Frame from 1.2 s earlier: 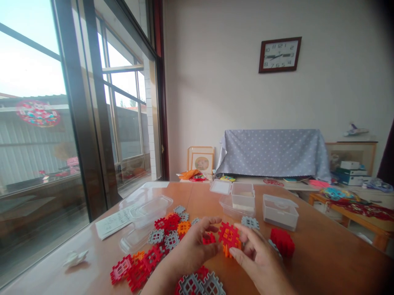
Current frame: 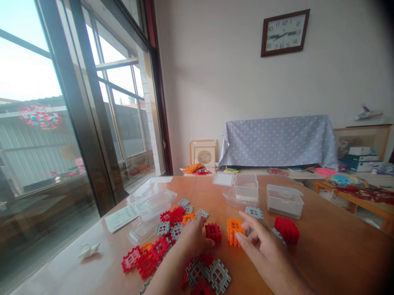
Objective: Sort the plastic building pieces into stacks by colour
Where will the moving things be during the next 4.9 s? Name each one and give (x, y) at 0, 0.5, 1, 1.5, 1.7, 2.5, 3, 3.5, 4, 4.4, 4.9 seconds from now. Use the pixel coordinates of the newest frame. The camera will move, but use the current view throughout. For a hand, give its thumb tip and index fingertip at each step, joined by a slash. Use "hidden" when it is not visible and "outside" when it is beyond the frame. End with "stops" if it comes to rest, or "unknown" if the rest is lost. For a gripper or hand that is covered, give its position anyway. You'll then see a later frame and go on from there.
red lattice building piece: (203, 289) (203, 289) (203, 289) (203, 289) (203, 289) (219, 274) (227, 249) (226, 231) (228, 234) (232, 223) (217, 216)
left hand: (210, 245)/(207, 224) (213, 244)/(213, 222) (215, 249)/(213, 220) (210, 236)/(209, 216) (207, 225)/(206, 212) (211, 223)/(211, 216) (224, 246)/(222, 235) (222, 233)/(221, 218) (223, 236)/(220, 219) (230, 241)/(226, 224) (213, 228)/(213, 216)
right hand: (242, 234)/(240, 215) (242, 234)/(239, 216) (242, 234)/(238, 217) (230, 252)/(222, 242) (213, 292)/(206, 252) (226, 293)/(209, 254) (227, 261)/(224, 227) (234, 234)/(231, 225) (234, 231)/(232, 236) (238, 227)/(238, 234) (241, 224)/(236, 229)

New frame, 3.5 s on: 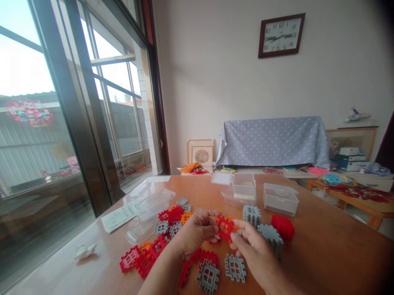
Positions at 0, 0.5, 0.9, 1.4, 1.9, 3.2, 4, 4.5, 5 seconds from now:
red lattice building piece: (226, 229) (228, 232) (232, 221) (216, 214) (212, 225) (212, 228) (212, 228) hidden hidden
red lattice building piece: (209, 257) (209, 257) (209, 257) (209, 257) (209, 257) (209, 257) (205, 262) (224, 232) (227, 226)
left hand: (222, 231)/(220, 216) (223, 234)/(220, 217) (230, 239)/(225, 223) (213, 227)/(212, 214) (208, 237)/(207, 230) (200, 222)/(201, 215) (196, 217)/(198, 213) (220, 228)/(221, 227) (226, 235)/(222, 214)
right hand: (233, 232)/(230, 223) (234, 229)/(232, 233) (238, 225)/(237, 232) (241, 222)/(235, 227) (239, 224)/(236, 231) (223, 280)/(214, 263) (206, 271)/(204, 255) (231, 221)/(222, 228) (232, 223)/(228, 221)

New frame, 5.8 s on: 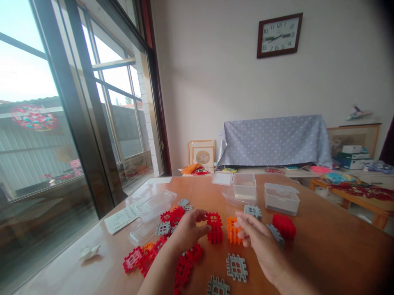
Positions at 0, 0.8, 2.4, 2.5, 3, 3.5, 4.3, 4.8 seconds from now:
red lattice building piece: (195, 252) (195, 252) (213, 234) (218, 232) (217, 220) (214, 225) stops
left hand: (210, 229)/(210, 217) (209, 237)/(208, 227) (218, 227)/(212, 225) (221, 233)/(215, 221) (214, 233)/(215, 218) (212, 238)/(211, 223) (210, 238)/(212, 223) (214, 248)/(210, 217)

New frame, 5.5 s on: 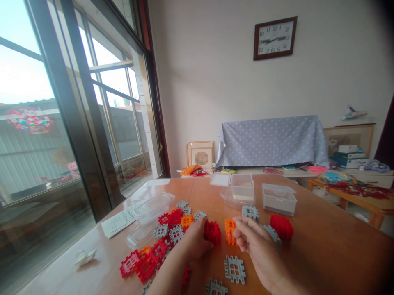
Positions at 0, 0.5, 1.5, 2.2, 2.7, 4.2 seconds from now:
grey lattice building piece: (216, 288) (216, 288) (216, 288) (216, 288) hidden (248, 282)
left hand: (212, 248)/(210, 223) (211, 244)/(209, 220) (213, 236)/(207, 217) (202, 199)/(201, 198) (169, 254)/(172, 249) outside/(251, 285)
right hand: (237, 220)/(234, 223) (236, 223)/(232, 224) (229, 228)/(228, 224) (236, 234)/(227, 229) outside outside/(270, 279)

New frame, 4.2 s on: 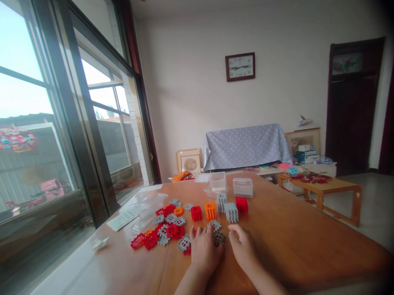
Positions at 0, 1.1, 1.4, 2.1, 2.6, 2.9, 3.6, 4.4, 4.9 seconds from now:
grey lattice building piece: (219, 238) (229, 217) (224, 209) (216, 203) (223, 194) (222, 194) (221, 193) (218, 191) (218, 191)
grey lattice building piece: (214, 226) (214, 226) (214, 226) (214, 226) (214, 226) (214, 226) (214, 226) (215, 218) (208, 202)
left hand: (220, 244)/(217, 232) (225, 221)/(223, 220) (221, 207)/(219, 210) (213, 204)/(210, 208) (202, 199)/(201, 204) (203, 200)/(201, 205) (207, 202)/(204, 207) (214, 221)/(213, 220) (204, 203)/(206, 203)
right hand: (233, 233)/(228, 229) (234, 219)/(232, 212) (229, 212)/(230, 203) (218, 210)/(217, 199) (228, 198)/(226, 190) (227, 198)/(225, 191) (225, 196)/(223, 190) (220, 196)/(218, 196) (215, 203)/(213, 197)

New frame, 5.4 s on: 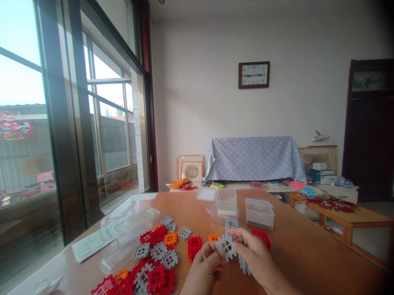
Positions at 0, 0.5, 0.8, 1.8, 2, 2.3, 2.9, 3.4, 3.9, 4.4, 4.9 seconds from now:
grey lattice building piece: (226, 247) (220, 242) (224, 237) (233, 222) stops
left hand: (225, 257)/(222, 251) (218, 247)/(212, 249) (216, 242)/(213, 246) (211, 239)/(207, 245) (211, 239)/(208, 246) (212, 238)/(208, 246) (213, 240)/(209, 247) (212, 239)/(208, 247) (212, 240)/(208, 247) (194, 235)/(191, 239) (170, 258)/(164, 258)
right hand: (231, 242)/(226, 234) (229, 258)/(224, 235) (232, 248)/(228, 231) (239, 229)/(238, 216) (239, 229)/(237, 217) (240, 227)/(237, 218) (239, 231)/(237, 222) (239, 230)/(237, 219) (229, 223)/(228, 229) outside outside

